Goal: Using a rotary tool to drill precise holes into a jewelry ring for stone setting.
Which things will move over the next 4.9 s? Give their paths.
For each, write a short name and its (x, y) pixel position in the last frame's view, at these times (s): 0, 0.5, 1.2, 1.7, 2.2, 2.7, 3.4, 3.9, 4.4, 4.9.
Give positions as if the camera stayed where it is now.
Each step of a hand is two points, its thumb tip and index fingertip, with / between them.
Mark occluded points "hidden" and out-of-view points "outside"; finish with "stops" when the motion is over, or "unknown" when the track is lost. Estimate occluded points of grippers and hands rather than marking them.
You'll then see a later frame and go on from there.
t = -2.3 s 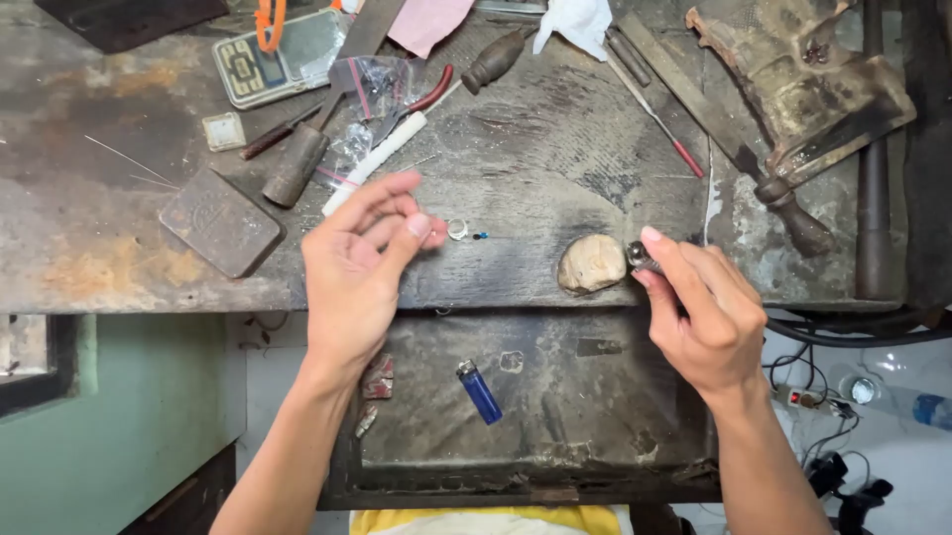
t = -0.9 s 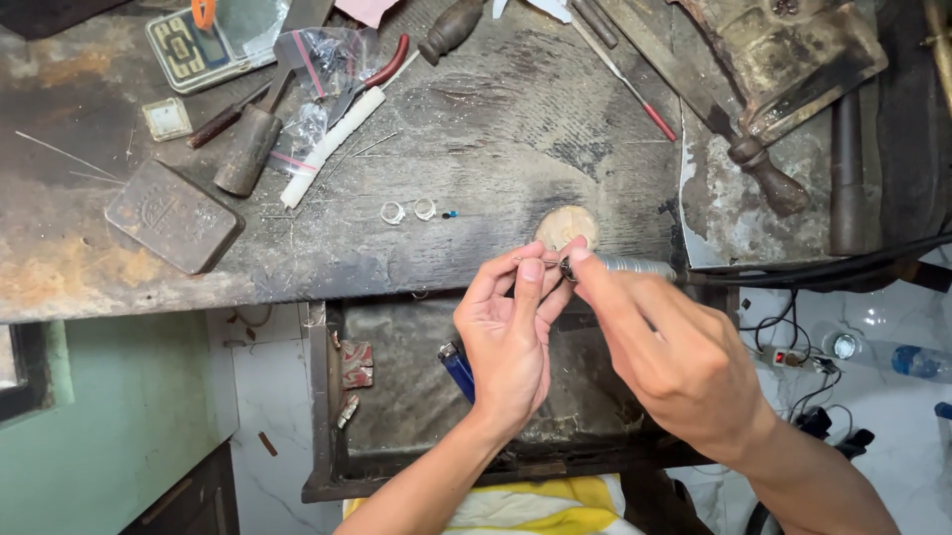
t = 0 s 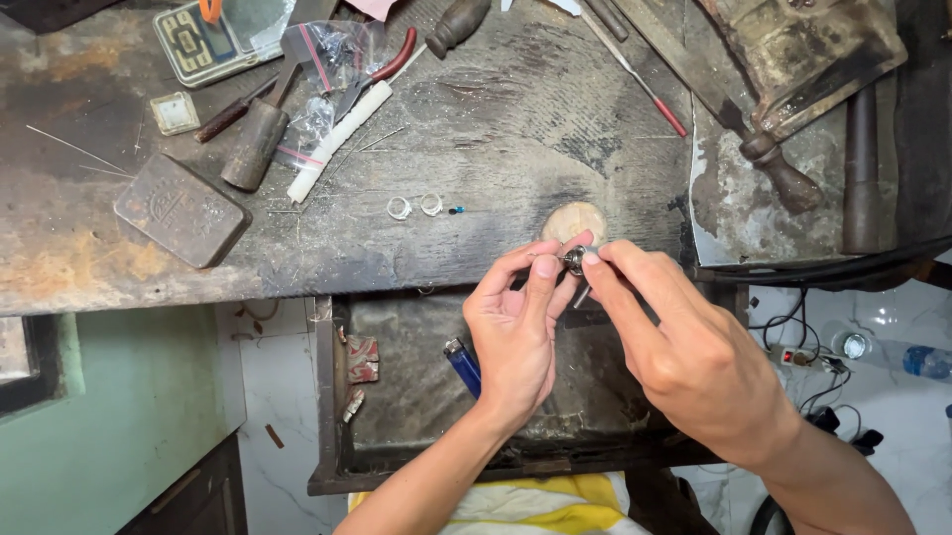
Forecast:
silver rotary tool handpiece: (577, 260) (574, 258) (618, 254) (627, 241) (630, 232) (609, 263) (605, 266) (601, 268) (601, 267) (597, 261)
T-shaped chuck key: (585, 293) (580, 287) (630, 273) (636, 258) (635, 246) hidden hidden hidden (624, 260) (615, 243)
thin metal drill bit: (556, 259) (552, 260) hidden hidden hidden (404, 141) stops
thin metal drill bit: (382, 138) (382, 138) hidden hidden hidden (564, 250) stops
left hand: (548, 263)/(554, 259) (533, 258)/(542, 252) (431, 169)/(423, 157) (364, 151)/(384, 125) (354, 143)/(397, 92) (534, 247)/(538, 242) (545, 249)/(540, 249) (534, 253)/(531, 256) (534, 252)/(529, 258) (540, 261)/(533, 265)
right hand: (616, 285)/(591, 258) (619, 291)/(587, 256) (646, 247)/(635, 233) (658, 237)/(643, 217) (642, 228)/(643, 200) (595, 265)/(612, 223) (589, 269)/(607, 244) (588, 271)/(611, 251) (588, 273)/(614, 255) (587, 271)/(590, 244)

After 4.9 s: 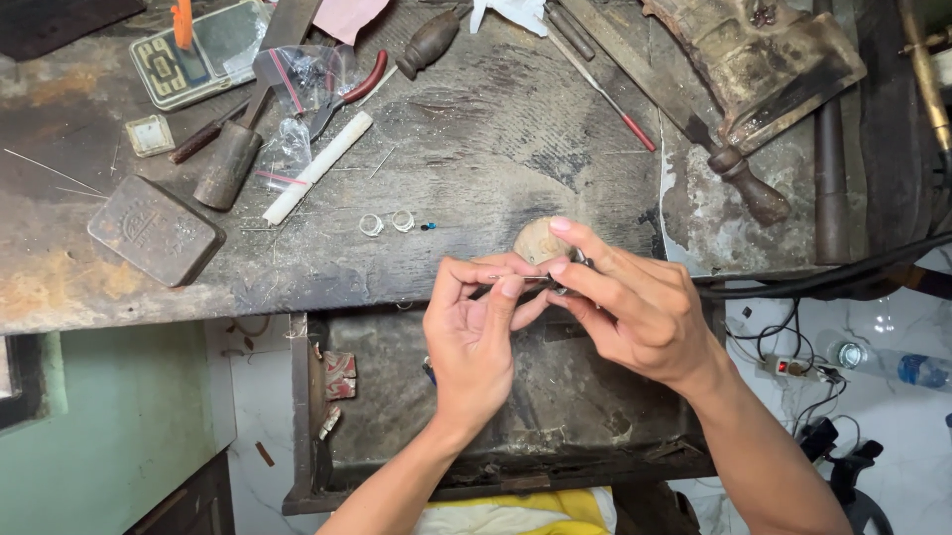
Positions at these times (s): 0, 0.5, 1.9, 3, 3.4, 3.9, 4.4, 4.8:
silver rotary tool handpiece: (565, 279) (572, 276) (617, 283) (569, 293) (571, 297) (603, 294) stops
T-shaped chuck key: (583, 262) (582, 270) hidden (587, 300) (582, 296) (573, 305) stops
left hand: (509, 280)/(503, 284) (522, 283)/(521, 288) (570, 304)/(550, 265) (564, 310)/(551, 291) (558, 309)/(548, 302) (555, 305)/(545, 306) (566, 299)/(557, 306) (563, 298)/(556, 306)
right hand: (557, 289)/(558, 263) (563, 295)/(560, 281) (585, 303)/(570, 282) (603, 308)/(592, 284) (610, 310)/(595, 294) (579, 314)/(582, 308) (603, 305)/(606, 308) (594, 298)/(602, 308)

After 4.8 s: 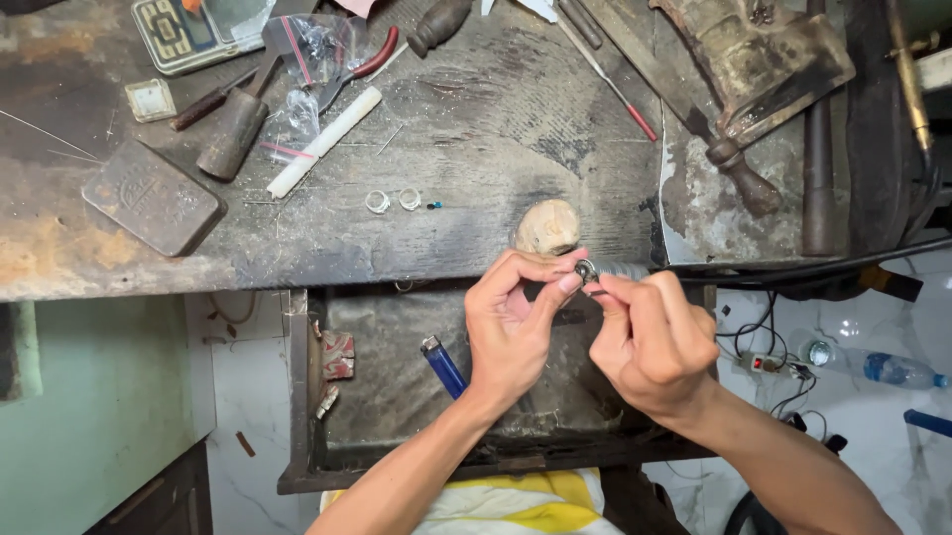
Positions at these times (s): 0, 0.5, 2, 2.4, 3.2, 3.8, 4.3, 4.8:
silver rotary tool handpiece: (616, 273) (609, 275) (758, 290) (689, 211) (630, 223) (680, 194) (676, 187) (671, 186)
T-shaped chuck key: (593, 279) hidden (502, 126) stops
thin metal drill bit: hidden hidden (644, 271) (586, 210) (523, 234) (573, 190) stops
white wax candle: (324, 141) (324, 141) (319, 147) (312, 134) (499, 204) (333, 127) (361, 137) (361, 137)
silver ring: (378, 201) (378, 201) (378, 201) (378, 201) (378, 201) (378, 201) (388, 205) (399, 209)
left hand: (574, 272)/(566, 280) (556, 276)/(550, 280) (281, 185)/(269, 153) (293, 197)/(279, 151) (499, 261)/(514, 220) (328, 183)/(314, 129) (394, 208)/(390, 160) (399, 218)/(385, 161)
right hand: (604, 273)/(611, 283) (560, 159)/(559, 123) (741, 287)/(795, 266) (666, 213)/(713, 191) (603, 230)/(647, 204) (661, 193)/(707, 168) (658, 183)/(699, 164) (656, 181)/(695, 163)

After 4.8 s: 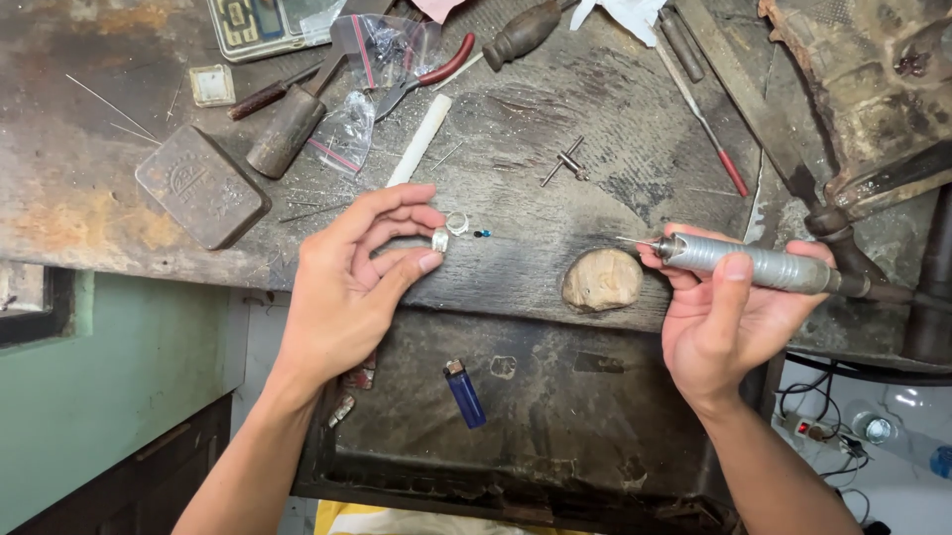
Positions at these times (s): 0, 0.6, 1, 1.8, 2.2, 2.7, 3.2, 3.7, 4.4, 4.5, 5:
silver rotary tool handpiece: (751, 265) (763, 272) (780, 296) (770, 302) (767, 305) (765, 306) (764, 308) stops
thin metal drill bit: (635, 241) (647, 251) (665, 258) (659, 251) (657, 253) (658, 253) (653, 255) (653, 256) (649, 257) stops
silver ring: (440, 239) (562, 240) (624, 248) stops
left hand: (437, 257)/(432, 195) (561, 252)/(579, 227) (620, 253)/(634, 245) (620, 252)/(614, 253) (619, 253)/(611, 256) (620, 252)/(603, 257) stops
right hand: (734, 256)/(786, 243) (745, 265)/(791, 250) (744, 290)/(818, 279) (735, 297)/(799, 291) (731, 301)/(802, 293) (731, 301)/(806, 291) (719, 292)/(794, 292) (711, 293)/(786, 290) (714, 292)/(745, 273) (711, 293)/(743, 274) (697, 289)/(736, 272)

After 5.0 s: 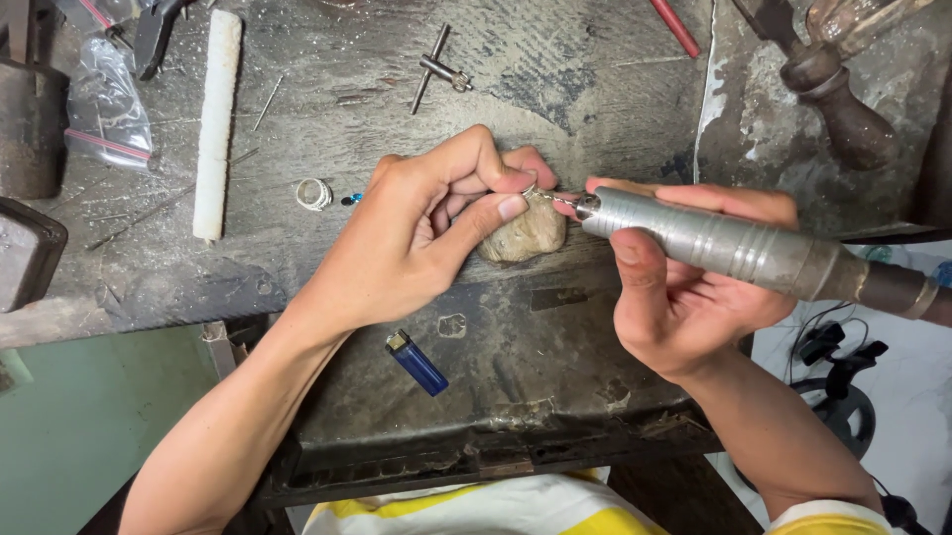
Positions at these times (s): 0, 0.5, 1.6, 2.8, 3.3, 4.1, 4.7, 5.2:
right hand: (627, 229)/(680, 189) (624, 222)/(679, 195) (642, 236)/(686, 203) (655, 245)/(682, 203) (620, 232)/(671, 200) (616, 232)/(659, 192) (638, 242)/(672, 198) (633, 242)/(673, 200)

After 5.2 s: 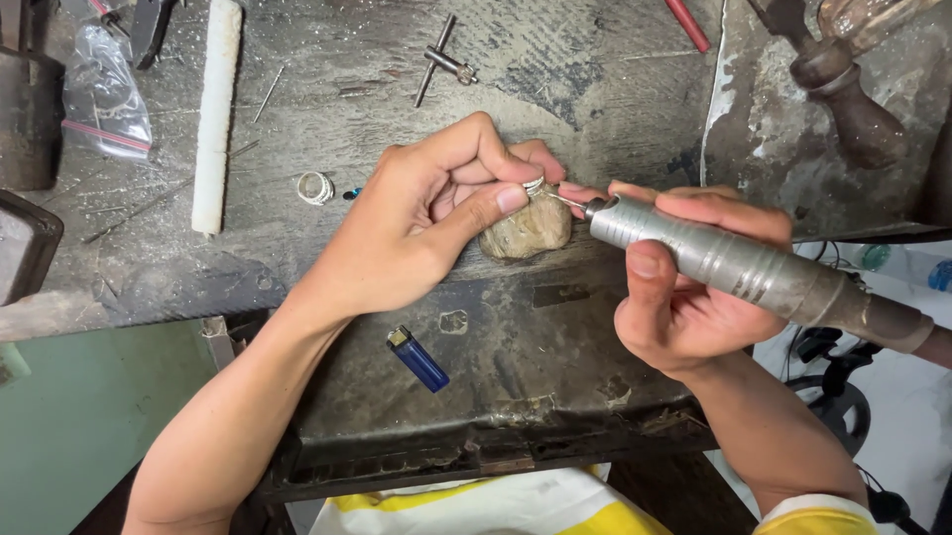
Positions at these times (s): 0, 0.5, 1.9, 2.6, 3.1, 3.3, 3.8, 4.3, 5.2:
silver rotary tool handpiece: (720, 259) (708, 263) (749, 209) (744, 204) (744, 197) (740, 195) (736, 194) (748, 185) (742, 194)
thin metal drill bit: (567, 201) (562, 199) (601, 186) (599, 183) (600, 176) (599, 175) (594, 179) (612, 170) (601, 179)
silver ring: (533, 186) (531, 189) (515, 190) (516, 192) (498, 195) (494, 195) (499, 190) (413, 167) (17, 187)
left hand: (523, 193)/(506, 199) (524, 190)/(496, 205) (506, 195)/(503, 201) (508, 199)/(506, 200) (516, 214)/(505, 186) (515, 218)/(502, 181) (507, 205)/(519, 175) (443, 189)/(433, 133) (45, 241)/outside
right hand: (641, 242)/(681, 199) (619, 242)/(665, 199) (713, 216)/(722, 167) (710, 212)/(715, 165) (706, 206)/(714, 160) (703, 202)/(708, 159) (698, 199)/(698, 163) (712, 195)/(720, 146) (706, 198)/(698, 161)

